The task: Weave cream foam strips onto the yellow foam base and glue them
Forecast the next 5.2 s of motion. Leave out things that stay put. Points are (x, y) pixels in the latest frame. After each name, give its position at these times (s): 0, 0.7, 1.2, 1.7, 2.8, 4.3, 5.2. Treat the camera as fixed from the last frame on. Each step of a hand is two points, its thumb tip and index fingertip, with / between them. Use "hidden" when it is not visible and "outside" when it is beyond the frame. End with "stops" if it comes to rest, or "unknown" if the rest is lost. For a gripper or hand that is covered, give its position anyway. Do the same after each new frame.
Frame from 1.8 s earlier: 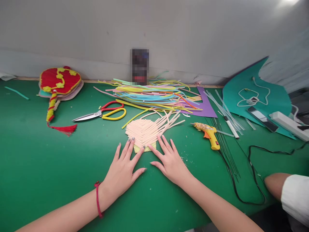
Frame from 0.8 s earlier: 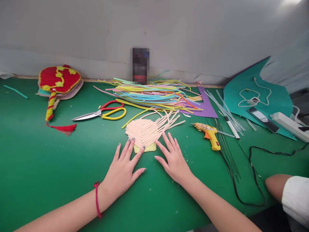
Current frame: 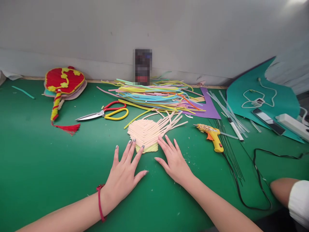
red and yellow handled scissors: (103, 113) (103, 113) (103, 113) (103, 113) (103, 113) (105, 116) (168, 143)
left hand: (146, 168)/(143, 147) (147, 164)/(147, 145) (146, 163)/(148, 146) (146, 163)/(148, 146) (142, 157)/(137, 139) (119, 114)/(120, 117) (167, 170)/(174, 163)

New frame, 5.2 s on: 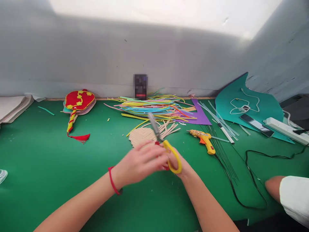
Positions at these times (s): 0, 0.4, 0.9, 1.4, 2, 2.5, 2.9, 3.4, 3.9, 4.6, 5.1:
cream woven piece on yellow base: (144, 137) (144, 137) (147, 138) (146, 135) (147, 137) (143, 138) (134, 114) (133, 114) (139, 119) (138, 122) (138, 123)
red and yellow handled scissors: (162, 143) (175, 140) (169, 141) (172, 139) (181, 138) (195, 137) (178, 137) (164, 148) stops
left hand: (159, 161)/(166, 157) (130, 137)/(127, 143) (137, 133)/(137, 135) (145, 135)/(144, 131) (143, 136)/(145, 132) (139, 134)/(141, 130) (127, 115)/(128, 110) (126, 116)/(126, 110) (134, 120)/(132, 113) (134, 123)/(131, 116) (141, 127)/(137, 117)
right hand: (160, 145)/(164, 149) (168, 135)/(170, 143) (161, 139)/(167, 144) (163, 139)/(170, 143) (167, 137)/(173, 139) (182, 132)/(186, 135) (171, 135)/(170, 145) (160, 146)/(160, 152) (157, 147)/(158, 153) stops

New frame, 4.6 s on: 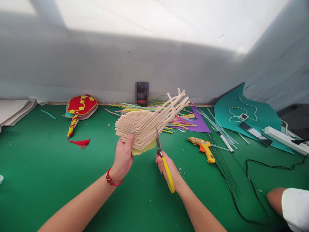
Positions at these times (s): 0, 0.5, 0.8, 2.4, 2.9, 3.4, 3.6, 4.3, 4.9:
cream woven piece on yellow base: (139, 130) (139, 131) (139, 131) (134, 126) (160, 167) (151, 151) (137, 131) (130, 128) (138, 134)
red and yellow handled scissors: (162, 157) (162, 156) (162, 156) (163, 154) (170, 152) (177, 150) (170, 150) (174, 143) (164, 138)
left hand: (135, 130)/(132, 123) (142, 135)/(138, 124) (145, 136)/(140, 124) (139, 132)/(134, 122) (152, 169)/(158, 162) (149, 150)/(146, 142) (140, 134)/(136, 126) (129, 128)/(130, 123) (137, 136)/(137, 130)

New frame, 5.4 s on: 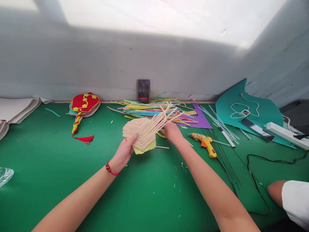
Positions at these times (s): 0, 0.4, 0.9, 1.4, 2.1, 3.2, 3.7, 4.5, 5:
cream woven piece on yellow base: (141, 133) (144, 138) (146, 143) stops
red and yellow handled scissors: (160, 131) (156, 126) stops
short cream strip: (158, 147) (161, 153) (165, 161) (168, 152) (161, 148) (160, 144) (145, 145) (145, 148) (147, 149)
left hand: (139, 134)/(141, 131) (139, 137)/(142, 133) (146, 143)/(145, 137) (142, 145)/(135, 132) (145, 153)/(146, 141) (147, 170)/(148, 152) (134, 156)/(137, 150) (146, 173)/(140, 153) (147, 173)/(142, 154)
right hand: (159, 130)/(157, 126) (159, 153)/(159, 156) (176, 161)/(173, 164) (174, 152)/(172, 155) (160, 148)/(162, 150) (161, 145)/(162, 148) (155, 155)/(155, 159) (155, 159)/(156, 166) (156, 160)/(157, 166)

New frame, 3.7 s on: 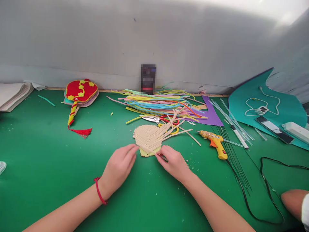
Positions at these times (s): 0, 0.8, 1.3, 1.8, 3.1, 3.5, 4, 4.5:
left hand: (135, 156)/(139, 148) (148, 173)/(142, 151) (149, 173)/(144, 152) (148, 171)/(147, 153) (148, 171)/(146, 153) (149, 172)/(146, 153) (150, 173)/(146, 153) (149, 172)/(149, 155)
right hand: (159, 154)/(159, 159) (158, 159)/(159, 166) (159, 159)/(161, 166) (156, 157)/(154, 156) (153, 155)/(150, 156) (152, 152)/(151, 156) (149, 151)/(150, 153) (162, 155)/(156, 148)

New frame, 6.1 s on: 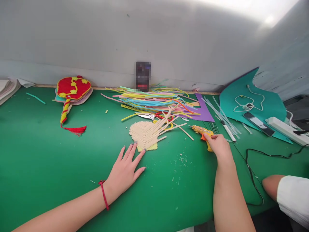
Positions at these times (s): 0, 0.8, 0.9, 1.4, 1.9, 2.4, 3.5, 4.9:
yellow hot glue gun: (207, 135) (182, 138) (177, 140) (178, 140) (176, 141) (168, 144) (168, 143) (177, 140)
left hand: (144, 166)/(145, 150) (141, 160)/(142, 149) (138, 153)/(138, 151) (135, 136)/(134, 138) (140, 146)/(139, 150) (140, 143)/(140, 145) stops
right hand: (205, 134)/(211, 139) (176, 143)/(186, 141) (170, 147)/(180, 143) (172, 147)/(182, 143) (171, 149)/(180, 144) (167, 152)/(173, 146) (170, 150)/(172, 147) (178, 147)/(181, 145)

